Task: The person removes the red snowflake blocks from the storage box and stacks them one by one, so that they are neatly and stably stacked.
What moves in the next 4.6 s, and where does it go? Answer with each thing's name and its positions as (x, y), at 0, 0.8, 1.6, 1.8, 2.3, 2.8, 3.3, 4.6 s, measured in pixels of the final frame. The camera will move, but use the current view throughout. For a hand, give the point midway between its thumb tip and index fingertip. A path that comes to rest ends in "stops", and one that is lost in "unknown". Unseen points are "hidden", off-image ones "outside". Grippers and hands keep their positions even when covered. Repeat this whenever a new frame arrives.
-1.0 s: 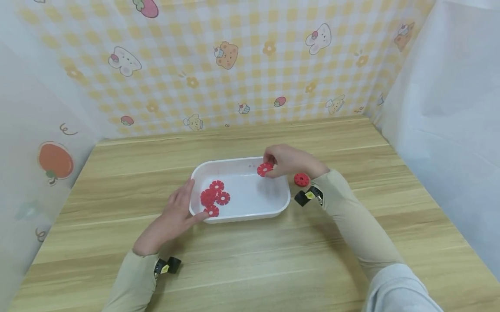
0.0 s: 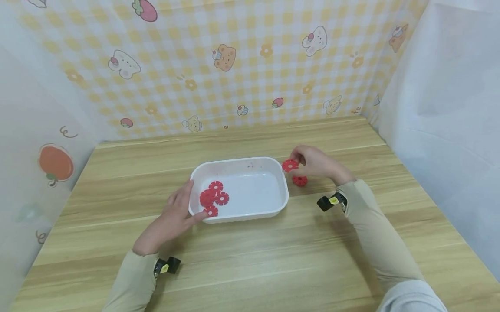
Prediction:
red snowflake block: (290, 165) (300, 174) stops
right hand: (289, 169) (299, 176) (299, 179) (300, 180) (294, 180) (296, 182) (295, 180) (286, 163)

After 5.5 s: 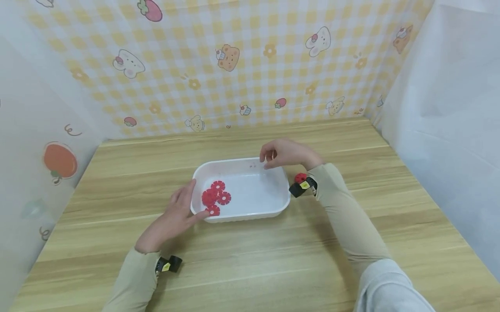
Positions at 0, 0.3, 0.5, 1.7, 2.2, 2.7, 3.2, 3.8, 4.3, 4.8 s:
red snowflake block: (209, 196) (209, 196) (209, 196) (209, 196) (209, 196) (209, 196) (210, 194) (214, 191) (219, 184) (222, 179)
right hand: (260, 165) (251, 167) (245, 169) (213, 189) (206, 195) (206, 199) (205, 197) (212, 194) (216, 187) (219, 181)

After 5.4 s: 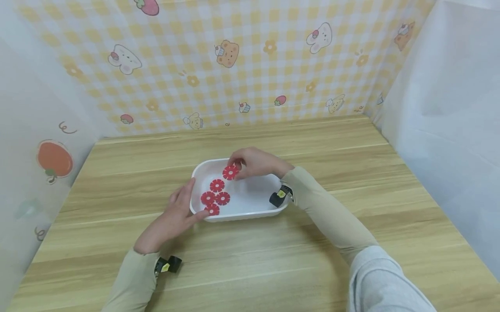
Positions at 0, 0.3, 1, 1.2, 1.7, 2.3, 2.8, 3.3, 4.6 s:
red snowflake block: (230, 172) (238, 170) (251, 166) (257, 165) (276, 163) (293, 165) (304, 172) (303, 176) (303, 176)
right hand: (228, 175) (235, 172) (248, 168) (254, 168) (274, 165) (292, 168) (302, 174) (303, 177) (301, 173)

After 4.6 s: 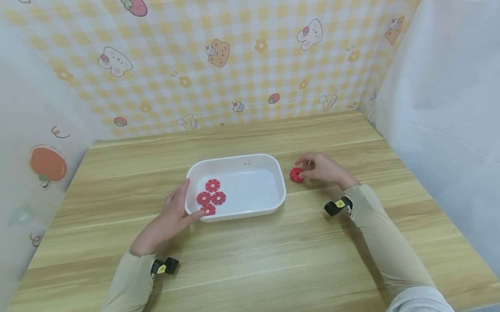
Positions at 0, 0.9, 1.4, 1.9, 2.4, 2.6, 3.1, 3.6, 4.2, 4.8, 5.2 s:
right hand: (295, 171) (279, 163) (262, 161) (236, 167) (220, 179) (216, 183) (208, 186) (210, 187) (211, 190) (216, 191) (219, 188)

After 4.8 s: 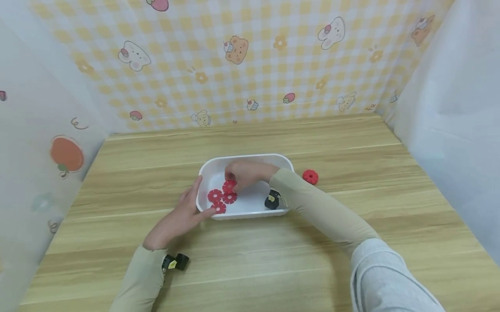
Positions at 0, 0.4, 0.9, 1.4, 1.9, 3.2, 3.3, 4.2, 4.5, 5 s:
red snowflake block: (230, 186) (233, 183) (238, 176) (246, 172) (257, 168) (300, 162) (302, 162) (311, 174) stops
right hand: (227, 188) (230, 186) (236, 179) (242, 174) (254, 170) (298, 164) (301, 165) (310, 177) stops

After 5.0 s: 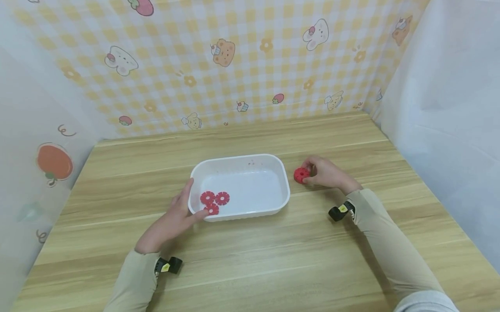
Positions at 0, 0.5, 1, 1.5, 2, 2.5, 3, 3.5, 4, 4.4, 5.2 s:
right hand: (301, 176) (301, 172) (301, 171) (293, 167) (279, 163) (262, 164) (242, 171) (225, 186) (218, 198) stops

